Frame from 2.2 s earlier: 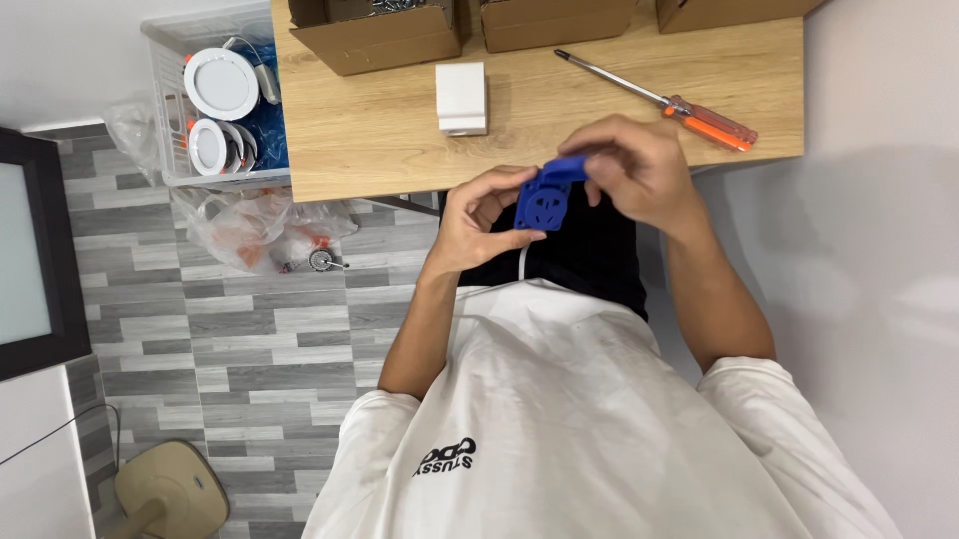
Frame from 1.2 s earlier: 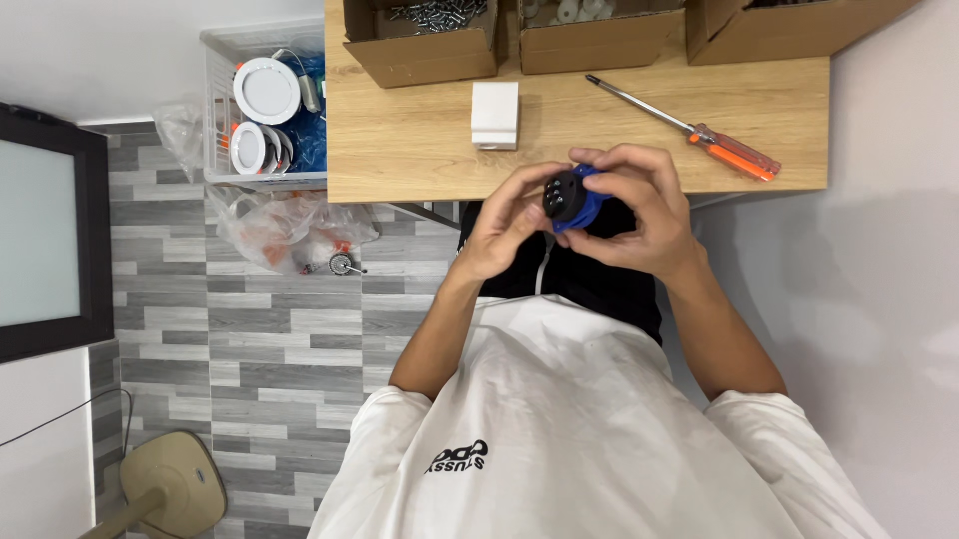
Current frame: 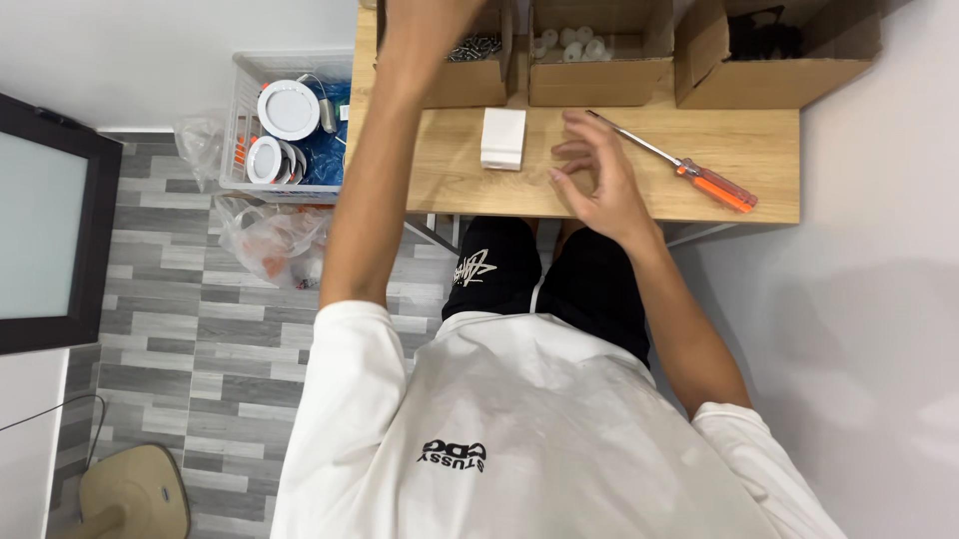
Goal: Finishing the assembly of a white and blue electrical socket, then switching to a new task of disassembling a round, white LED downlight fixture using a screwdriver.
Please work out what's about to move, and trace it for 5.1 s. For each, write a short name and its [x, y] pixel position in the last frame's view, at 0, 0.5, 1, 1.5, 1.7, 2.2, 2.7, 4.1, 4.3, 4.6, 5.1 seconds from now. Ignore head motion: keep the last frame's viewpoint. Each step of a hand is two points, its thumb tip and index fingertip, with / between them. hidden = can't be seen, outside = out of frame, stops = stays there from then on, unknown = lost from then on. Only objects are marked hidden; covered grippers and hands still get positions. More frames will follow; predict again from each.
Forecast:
white square socket housing: [503, 138] [503, 138] [514, 139] [566, 146] [560, 149] [566, 151] [565, 150] [672, 49] hidden hidden hidden
right hand: [557, 179]/[569, 135] [550, 187]/[550, 159] [552, 180]/[559, 144] [561, 193]/[584, 126] [559, 194]/[580, 131] [573, 183]/[583, 126] [560, 192]/[588, 138] [662, 93]/[706, 42] unknown

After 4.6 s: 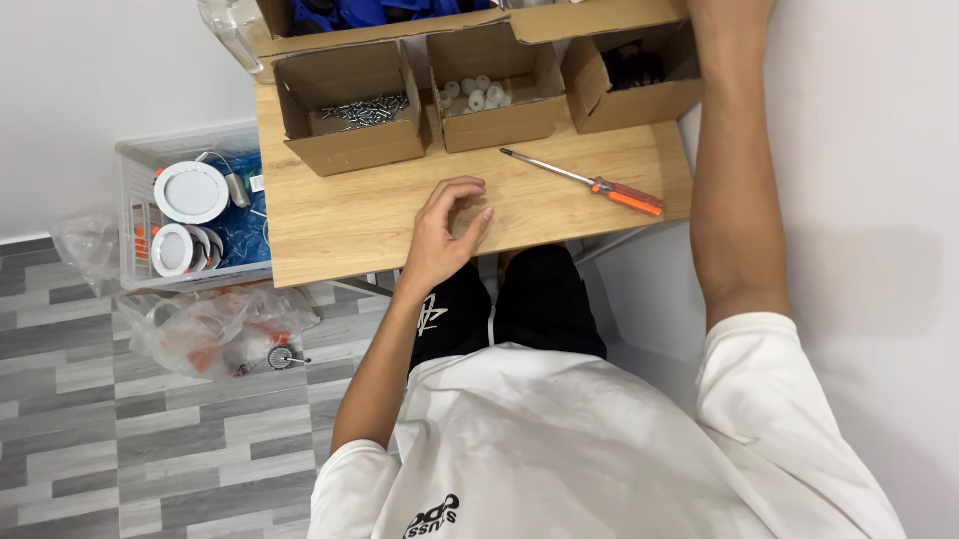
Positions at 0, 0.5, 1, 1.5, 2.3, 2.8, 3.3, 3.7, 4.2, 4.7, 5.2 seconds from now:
grey metal downlight body with orange clips: hidden hidden hidden hidden hidden hidden [187, 209] [458, 208] [545, 172] [529, 169] [531, 174]
white downlight trim ring: [172, 249] [172, 249] [172, 249] [172, 249] [172, 249] [155, 223] [163, 222] [441, 214] [530, 176] [462, 169] [422, 188]
frosted white diffuser disc: [172, 249] [172, 249] [172, 249] [172, 249] [172, 249] [153, 224] [230, 214] [323, 202] [522, 177] [467, 168] [421, 185]
left hand: [494, 217]/[488, 197] [492, 218]/[487, 202] [502, 217]/[494, 200] [247, 269]/[293, 235] [189, 213]/[137, 217] [178, 205]/[120, 202] [157, 224]/[139, 176] [468, 264]/[443, 164] [544, 202]/[521, 126] [431, 175]/[450, 114] [389, 195]/[380, 157]

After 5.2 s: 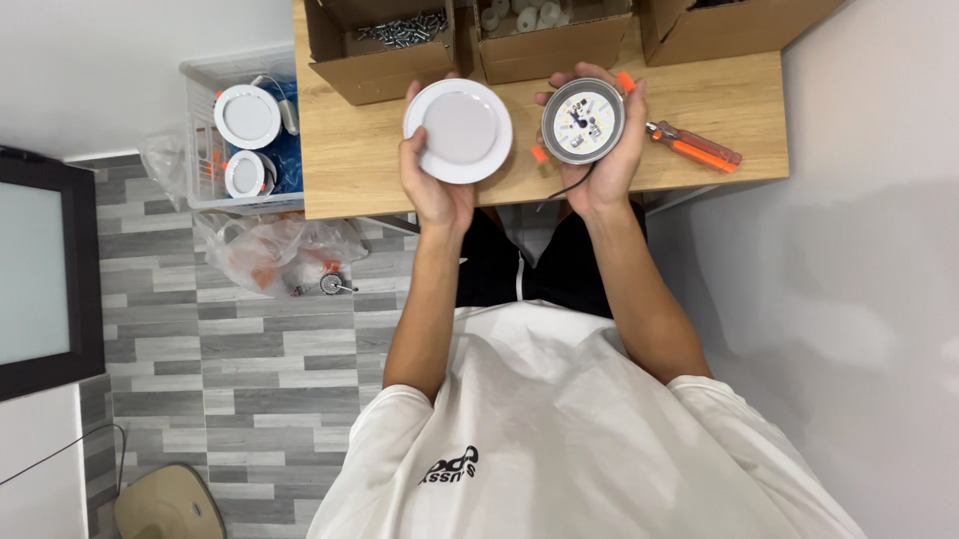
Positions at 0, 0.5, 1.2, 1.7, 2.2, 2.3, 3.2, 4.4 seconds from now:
orange-handled screwdriver: [659, 132] [659, 132] [659, 132] [644, 131] [589, 209] [563, 220] [542, 220] [541, 223]
grey metal downlight body with orange clips: [583, 121] [572, 129] [519, 191] [459, 164] [459, 161] [462, 160] [472, 169] [480, 176]
left hand: [423, 137]/[419, 92] [430, 148]/[397, 115] [538, 251]/[502, 156] [409, 172]/[461, 133] [424, 160]/[468, 128] [428, 162]/[470, 127] [448, 174]/[488, 132] [464, 173]/[497, 144]
right hand: [645, 94]/[578, 79] [631, 101]/[582, 91] [590, 201]/[560, 141] [655, 152]/[652, 131] [598, 256]/[591, 213] [585, 269]/[572, 229] [574, 258]/[551, 226] [577, 262]/[550, 229]

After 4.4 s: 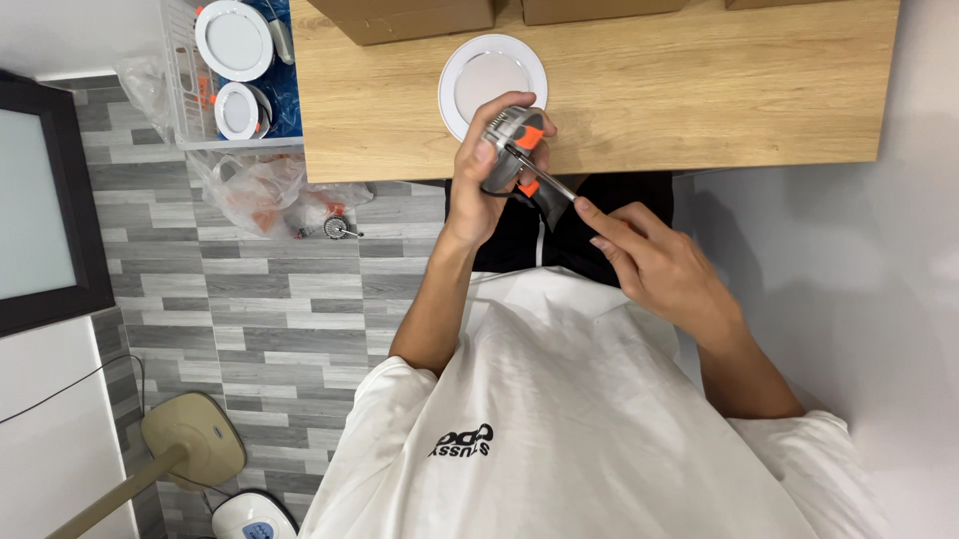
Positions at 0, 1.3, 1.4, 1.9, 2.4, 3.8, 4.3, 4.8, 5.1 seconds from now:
orange-handled screwdriver: [572, 198] [574, 216] [570, 213] [566, 204] [567, 205] [591, 200] [589, 209] [593, 230] [596, 231]
grey metal downlight body with orange clips: [511, 150] [494, 140] [494, 142] [508, 149] [511, 155] [523, 158] [528, 166] [504, 157] [517, 160]
left hand: [494, 150]/[533, 108] [466, 134]/[515, 104] [465, 132]/[518, 105] [483, 147]/[533, 115] [486, 157]/[536, 122] [499, 156]/[547, 120] [512, 170]/[551, 128] [465, 162]/[521, 110] [467, 149]/[539, 118]
right hand: [611, 246]/[585, 209] [603, 269]/[583, 222] [602, 268]/[581, 219] [598, 260]/[578, 210] [600, 262]/[579, 213] [624, 245]/[594, 217] [622, 258]/[592, 227] [605, 274]/[581, 260] [578, 223]/[583, 221]

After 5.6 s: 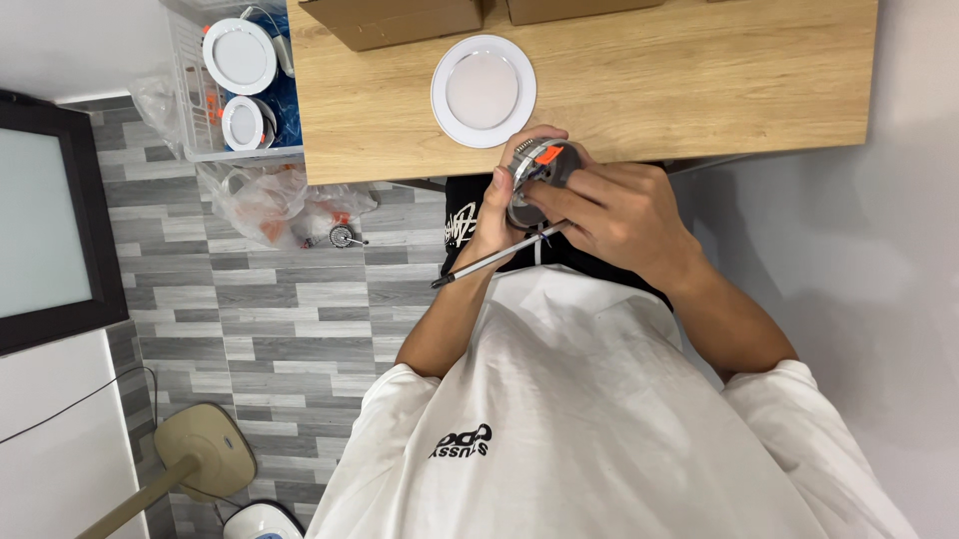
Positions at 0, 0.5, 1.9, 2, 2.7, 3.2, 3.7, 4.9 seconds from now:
orange-handled screwdriver: [539, 237] [566, 220] [638, 162] [646, 180] [655, 187] [707, 62] [702, 62] [738, 52]
grey metal downlight body with orange clips: [541, 177] [555, 173] [557, 166] [562, 165] [569, 155] hidden hidden hidden
white downlight trim ring: [482, 91] [482, 91] [482, 91] [482, 91] [482, 91] [482, 91] [482, 91] [505, 82]
frosted white diffuser disc: [482, 91] [482, 91] [482, 91] [482, 91] [482, 91] [482, 91] [482, 91] [505, 81]
left hand: [496, 177]/[569, 136] [523, 188]/[573, 137] [564, 203]/[557, 126] [558, 190]/[561, 139] [567, 193]/[557, 127] unknown
right hand: [543, 197]/[534, 200] [549, 189]/[549, 187] [588, 187]/[605, 156] [590, 175]/[602, 147] [620, 191]/[634, 114] [710, 85]/[710, 77] [699, 72]/[706, 61] [493, 155]/[501, 120]

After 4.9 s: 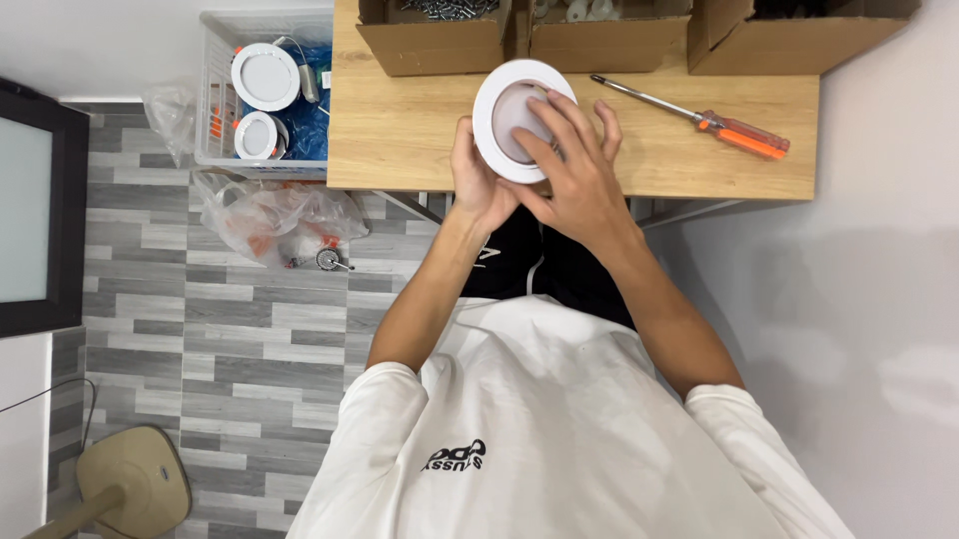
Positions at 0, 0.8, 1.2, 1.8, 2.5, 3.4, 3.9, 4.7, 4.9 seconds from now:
white downlight trim ring: [524, 121] [636, 103] [686, 104] [619, 111] [634, 93] [623, 74] hidden hidden hidden
frosted white diffuser disc: [523, 121] [526, 89] outside [563, 10] stops
left hand: [487, 125]/[527, 109] [540, 82]/[542, 67] outside [576, 103]/[592, 66] [565, 93]/[573, 73] [531, 91]/[546, 102] [523, 146]/[527, 147] [522, 147]/[528, 140] [514, 144]/[521, 137]
right hand: [510, 178]/[521, 148] [663, 147]/[657, 129] [710, 157]/[700, 138] [650, 157]/[676, 112] [703, 98]/[709, 96] [687, 65]/[681, 77] unknown

